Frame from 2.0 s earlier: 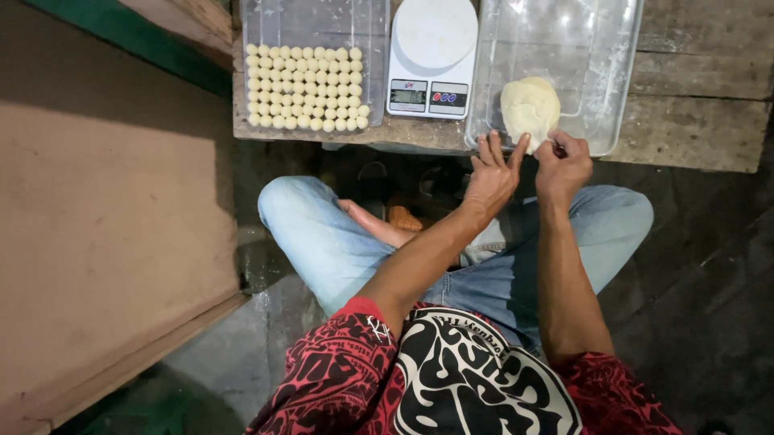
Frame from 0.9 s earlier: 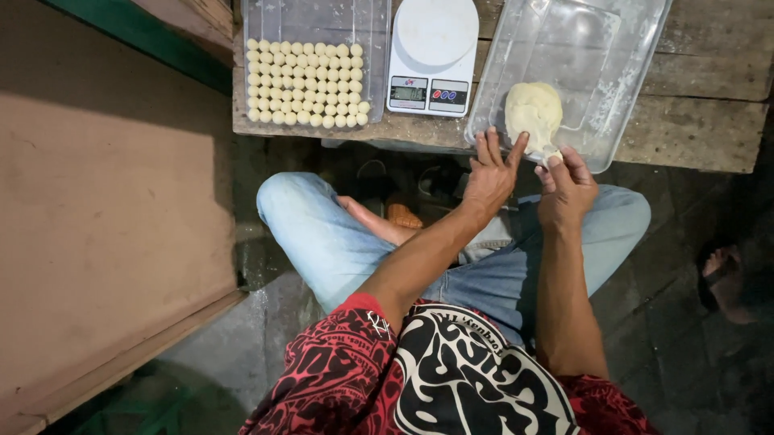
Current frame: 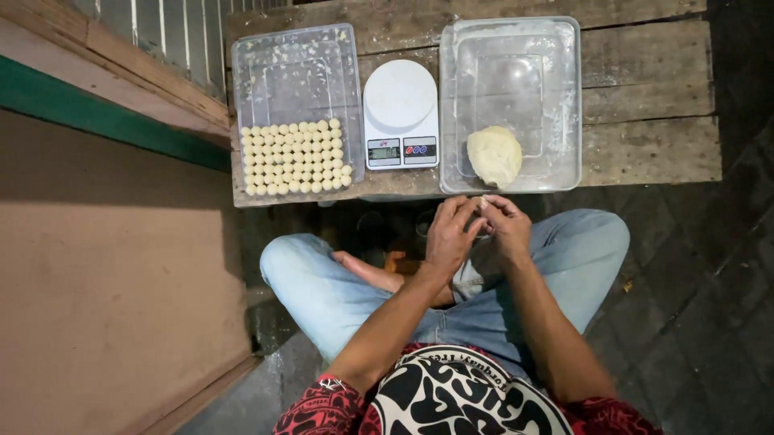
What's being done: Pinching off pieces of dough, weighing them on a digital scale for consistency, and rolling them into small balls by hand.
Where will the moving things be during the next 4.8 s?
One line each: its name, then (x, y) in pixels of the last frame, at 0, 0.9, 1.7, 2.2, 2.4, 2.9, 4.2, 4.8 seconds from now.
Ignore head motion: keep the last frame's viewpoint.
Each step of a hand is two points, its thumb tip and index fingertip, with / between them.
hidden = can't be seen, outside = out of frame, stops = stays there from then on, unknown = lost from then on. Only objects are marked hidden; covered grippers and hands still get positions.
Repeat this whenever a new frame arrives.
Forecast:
large lump of pale dough: (495, 156) (495, 156) (495, 156) (476, 171) (471, 168) (473, 166) (455, 157) (451, 149)
small piece of dough: (484, 203) (391, 130) (389, 113) (389, 113) (389, 113) (389, 113) (389, 113) (398, 93)
tiny pinch of dough: hidden hidden hidden hidden hidden (500, 197) (493, 180) hidden
left hand: (488, 221)/(480, 196) (404, 132)/(398, 129) (423, 251)/(422, 230) (440, 261)/(441, 241) (450, 260)/(449, 240) (449, 255)/(455, 240) (414, 244)/(418, 232) (404, 236)/(403, 231)
right hand: (481, 203)/(486, 197) (571, 216)/(569, 211) (538, 212)/(541, 209) (481, 209)/(505, 201) (476, 206)/(501, 197) (486, 197)/(496, 190) (485, 182)/(490, 173) (394, 100)/(404, 73)

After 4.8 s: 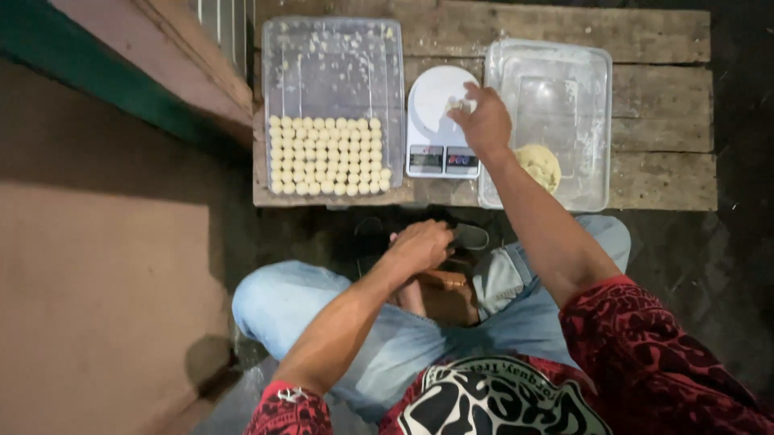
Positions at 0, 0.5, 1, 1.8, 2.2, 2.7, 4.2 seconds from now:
left hand: (444, 252)/(441, 247) (448, 189)/(443, 171) (469, 221)/(488, 225) (438, 242)/(480, 210) (418, 236)/(447, 206) (438, 244)/(442, 231) (372, 160)/(359, 159)
right hand: (452, 114)/(466, 89) (457, 110)/(461, 102) (472, 247)/(474, 238) (468, 249)/(472, 203) (421, 254)/(465, 207) (441, 254)/(444, 205) (571, 222)/(577, 222)

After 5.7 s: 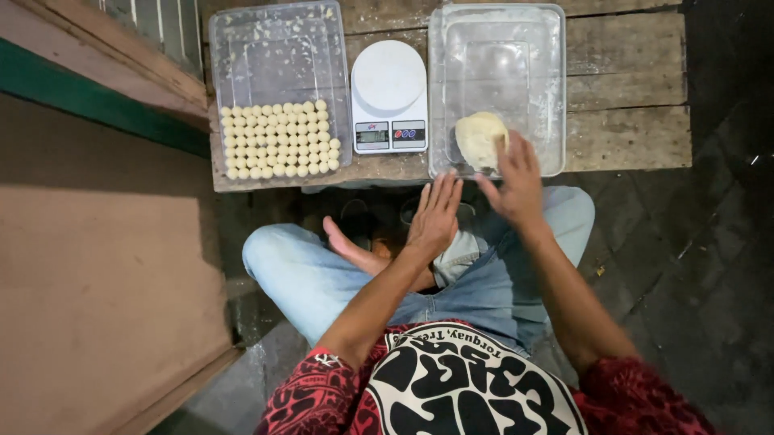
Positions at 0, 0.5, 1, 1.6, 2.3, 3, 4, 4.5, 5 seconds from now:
large lump of pale dough: (480, 140) (481, 118) (504, 106) (555, 82) (605, 6) outside (616, 5) (598, 18) (598, 33)
left hand: (455, 216)/(459, 180) (461, 209)/(462, 173) (459, 210)/(461, 174) (504, 152)/(526, 124) (562, 21)/(533, 14) (542, 68)/(531, 29) (536, 80)/(520, 42) (518, 104)/(498, 55) (535, 92)/(509, 62)
right hand: (476, 174)/(498, 139) (461, 138)/(476, 103) (476, 108)/(502, 85) (541, 134)/(552, 106) (546, 130)/(564, 102) (547, 130)/(566, 101) (544, 133)/(560, 106) stops

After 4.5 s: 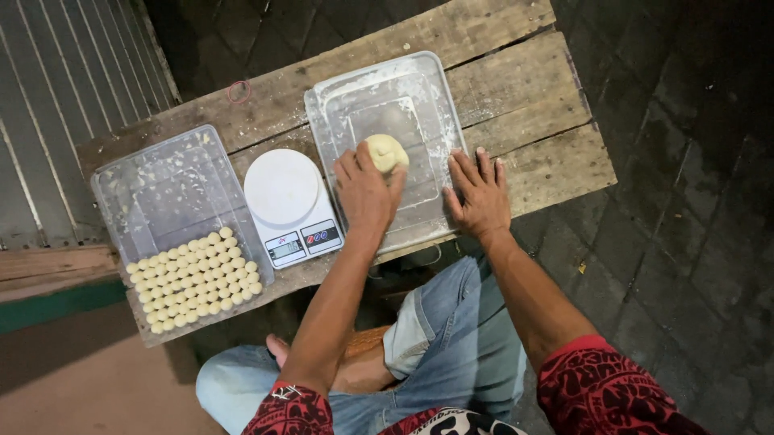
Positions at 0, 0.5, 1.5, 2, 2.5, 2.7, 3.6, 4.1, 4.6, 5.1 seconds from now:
large lump of pale dough: (385, 157) (401, 159) (420, 114) (414, 120) (413, 144) (416, 127) (421, 143) (407, 156) (423, 118) (425, 165)
left hand: (406, 174)/(365, 140) (417, 159)/(384, 136) (448, 99)/(411, 84) (427, 141)/(402, 108) (443, 169)/(426, 138) (435, 146)/(420, 110) (432, 164)/(419, 121) (426, 160)/(399, 139) (455, 103)/(422, 99) (440, 186)/(431, 145)

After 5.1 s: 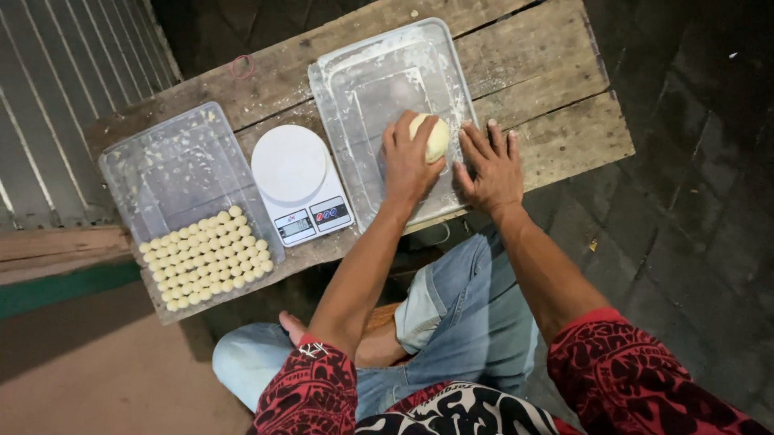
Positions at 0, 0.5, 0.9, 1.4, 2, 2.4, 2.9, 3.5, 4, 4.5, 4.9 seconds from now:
large lump of pale dough: (428, 138) (399, 151) (398, 115) (412, 126) (409, 122) (408, 121) (409, 124) (418, 33) (421, 42) (432, 126) (390, 109)
left hand: (443, 159)/(433, 117) (418, 165)/(414, 142) (417, 130)/(392, 97) (430, 141)/(418, 105) (428, 143)/(398, 99) (427, 141)/(394, 98) (423, 145)/(392, 100) (429, 56)/(406, 14) (418, 69)/(425, 21) (441, 142)/(423, 105) (424, 132)/(392, 89)

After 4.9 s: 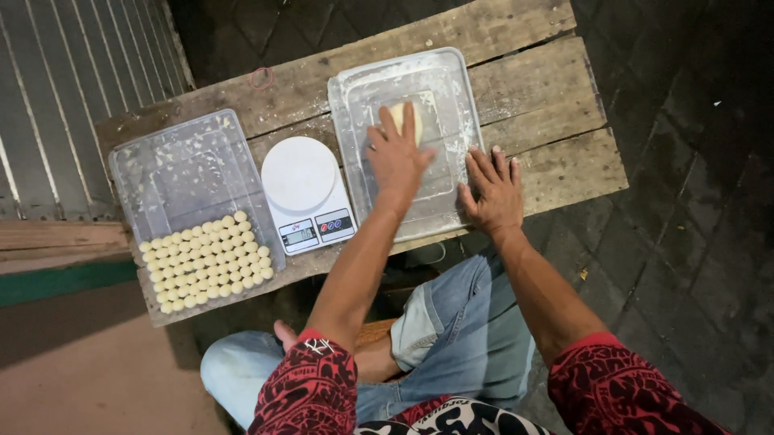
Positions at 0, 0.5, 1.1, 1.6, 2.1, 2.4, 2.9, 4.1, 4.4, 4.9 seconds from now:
large lump of pale dough: (403, 124) (431, 66) (414, 69) (422, 180) (418, 202) (416, 198) (409, 198) (410, 208) stops
small piece of dough: hidden hidden hidden hidden hidden hidden hidden (441, 239) (417, 260) (374, 296)
left hand: (434, 149)/(406, 106) (438, 79)/(420, 39) (419, 88)/(411, 52) (431, 197)/(420, 159) (420, 227)/(427, 191) (418, 222)/(430, 190) (422, 222)/(433, 188) (420, 236)/(422, 190) (433, 276)/(428, 256) (382, 305)/(375, 284)
right hand: (458, 186)/(465, 157) (466, 183)/(473, 154) (465, 186)/(471, 156) (458, 189)/(464, 159) (457, 192)/(461, 163) (437, 196)/(441, 178) (436, 193)/(441, 184) (450, 241)/(451, 232) (434, 271)/(426, 251) (398, 300)/(389, 274)

